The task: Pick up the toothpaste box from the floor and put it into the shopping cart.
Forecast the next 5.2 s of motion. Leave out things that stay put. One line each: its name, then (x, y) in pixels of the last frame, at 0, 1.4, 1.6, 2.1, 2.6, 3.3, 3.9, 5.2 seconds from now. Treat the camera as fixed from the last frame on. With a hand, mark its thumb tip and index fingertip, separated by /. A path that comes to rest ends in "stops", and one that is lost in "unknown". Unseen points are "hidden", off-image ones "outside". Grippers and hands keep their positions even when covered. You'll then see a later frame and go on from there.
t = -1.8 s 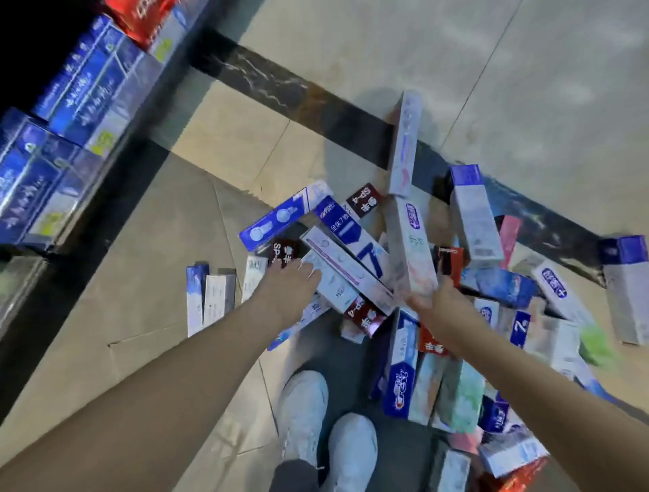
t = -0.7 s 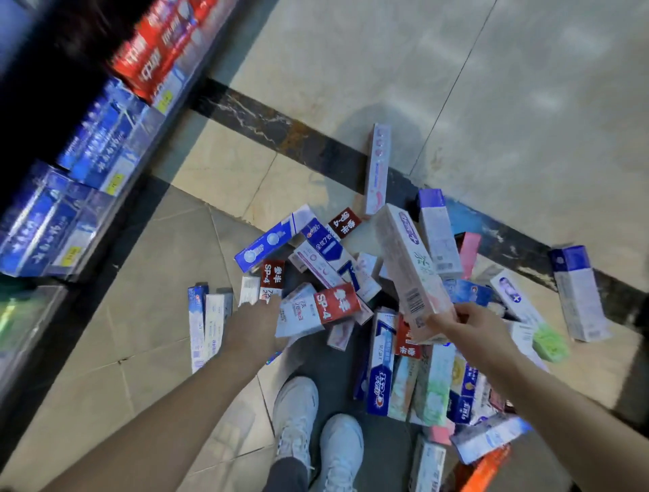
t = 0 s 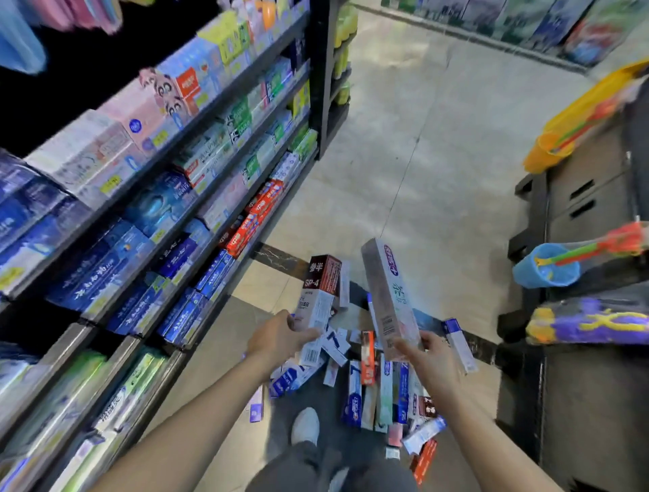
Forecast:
white and maroon SP-4 toothpaste box: (315, 307) outside outside outside outside outside stops
white and peach tea toothpaste box: (390, 296) outside outside outside outside outside stops
white toothpaste box with dark blue end: (257, 404) (257, 404) (257, 404) (257, 404) (257, 404) (257, 404) (257, 404) (258, 387)

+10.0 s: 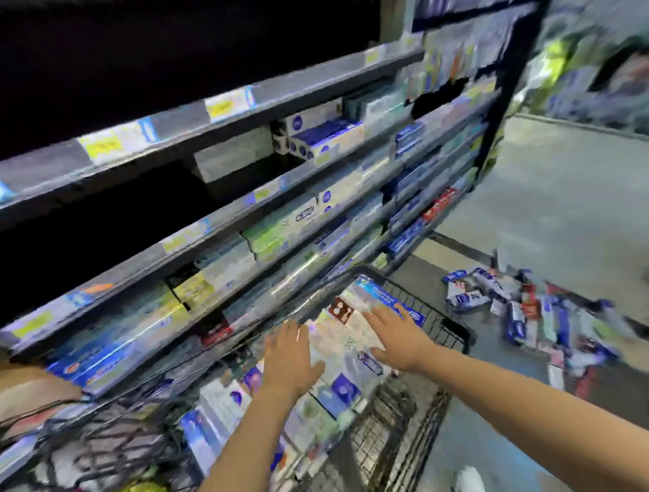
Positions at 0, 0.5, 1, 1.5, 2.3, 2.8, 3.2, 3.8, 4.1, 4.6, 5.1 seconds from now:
blue and white Crest 7 toothpaste box: hidden (514, 324) (514, 324) (514, 324) (514, 324) (515, 315) (535, 277) (587, 194) (603, 174) (593, 208) (435, 286)
white and green tea toothpaste box: hidden (545, 320) (545, 320) (545, 320) (545, 320) (545, 315) (575, 278) outside outside outside (472, 259)
left hand: (324, 357)/(303, 320) (516, 313)/(493, 286) (556, 286)/(536, 272) (557, 259)/(543, 256) (529, 325)/(516, 323) (528, 328)/(511, 323) (553, 289)/(535, 286) (601, 208)/(579, 206) (622, 190)/(593, 189) (617, 229)/(584, 230) (460, 308)/(422, 313)
right hand: (369, 346)/(363, 306) (604, 344)/(598, 306) outside (621, 278)/(632, 272) (551, 330)/(560, 331) (540, 326)/(548, 329) (573, 293)/(579, 293) (646, 228)/outside outside outside (489, 296)/(485, 284)

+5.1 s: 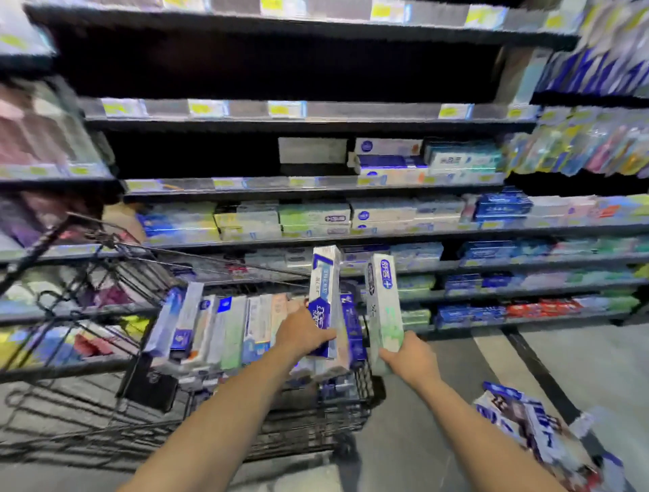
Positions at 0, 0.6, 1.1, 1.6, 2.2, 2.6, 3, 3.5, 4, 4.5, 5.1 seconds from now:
blue and white Crest 7 toothpaste box: (323, 299) (206, 314) (219, 326) stops
white and green tea toothpaste box: (383, 309) (249, 316) stops
blue and white toothpaste box with large 7: (497, 422) (497, 422) (497, 422) (497, 422) (497, 422) (497, 422) (497, 422) (497, 422) (499, 421) (515, 401) (606, 335)
slim white and pink toothpaste box: (537, 431) (537, 431) (537, 431) (537, 431) (537, 431) (537, 431) (537, 431) (537, 431) (536, 428) (561, 413) outside
left hand: (337, 334)/(315, 320) (213, 330)/(198, 329) (224, 344)/(210, 343) (234, 280)/(224, 266) (417, 332)/(409, 314) (515, 379)/(503, 358) (537, 363)/(526, 351) (516, 394)/(511, 386) (485, 419)/(490, 407) (512, 413)/(506, 398) (608, 356)/(594, 341)
right hand: (379, 350)/(394, 346) (234, 337)/(257, 334) (237, 341)/(252, 338) (274, 292)/(288, 279) (484, 399)/(509, 383) (612, 475)/(648, 469) (615, 432)/(636, 432) (572, 435)/(584, 438) (533, 448)/(549, 447) (569, 436)/(572, 433) outside

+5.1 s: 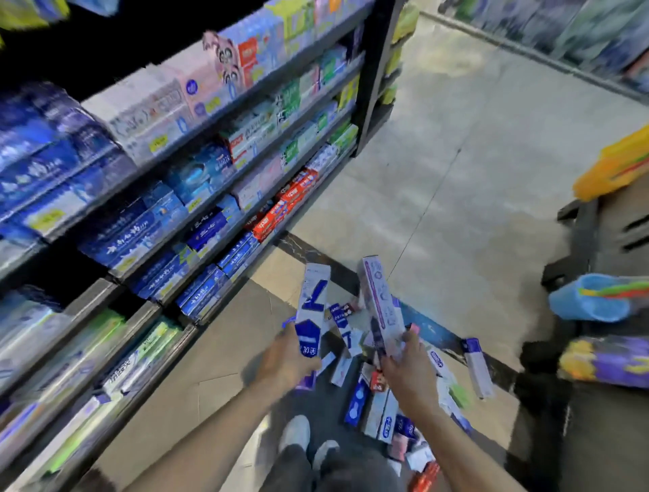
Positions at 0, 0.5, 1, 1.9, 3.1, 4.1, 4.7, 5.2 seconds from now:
blue and white toothpaste box with large 7: (311, 309) (306, 471) hidden hidden outside hidden hidden hidden
slim white and pink toothpaste box: (381, 306) (425, 441) outside hidden outside stops
left hand: (320, 358)/(302, 333) outside/(297, 478) outside unknown
right hand: (384, 350)/(399, 335) outside/(467, 485) outside unknown

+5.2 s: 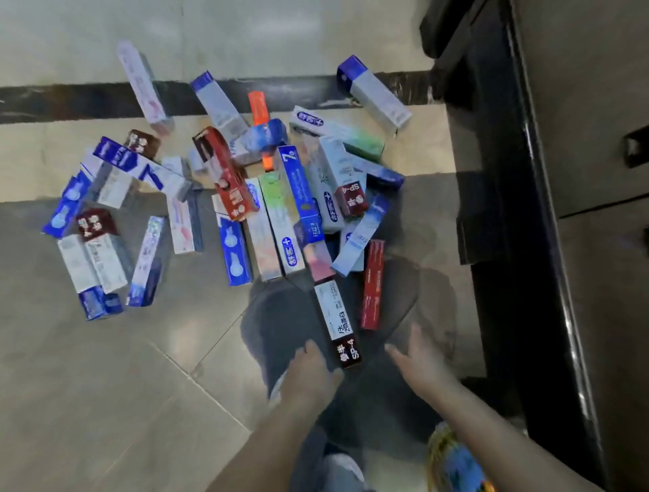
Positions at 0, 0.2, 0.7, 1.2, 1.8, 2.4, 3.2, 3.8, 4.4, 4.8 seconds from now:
white and maroon SP-4 toothpaste box: (337, 323) (337, 320) (332, 327) (313, 345) hidden hidden hidden hidden hidden hidden
red toothpaste box: (372, 284) (372, 284) (378, 287) (450, 292) hidden hidden hidden hidden hidden hidden
left hand: (340, 368)/(316, 355) (353, 344)/(328, 338) (348, 333)/(323, 329) (348, 356)/(288, 337) unknown
right hand: (383, 343)/(404, 320) (364, 319)/(390, 300) (366, 308)/(383, 305) (438, 344)/(474, 320) unknown

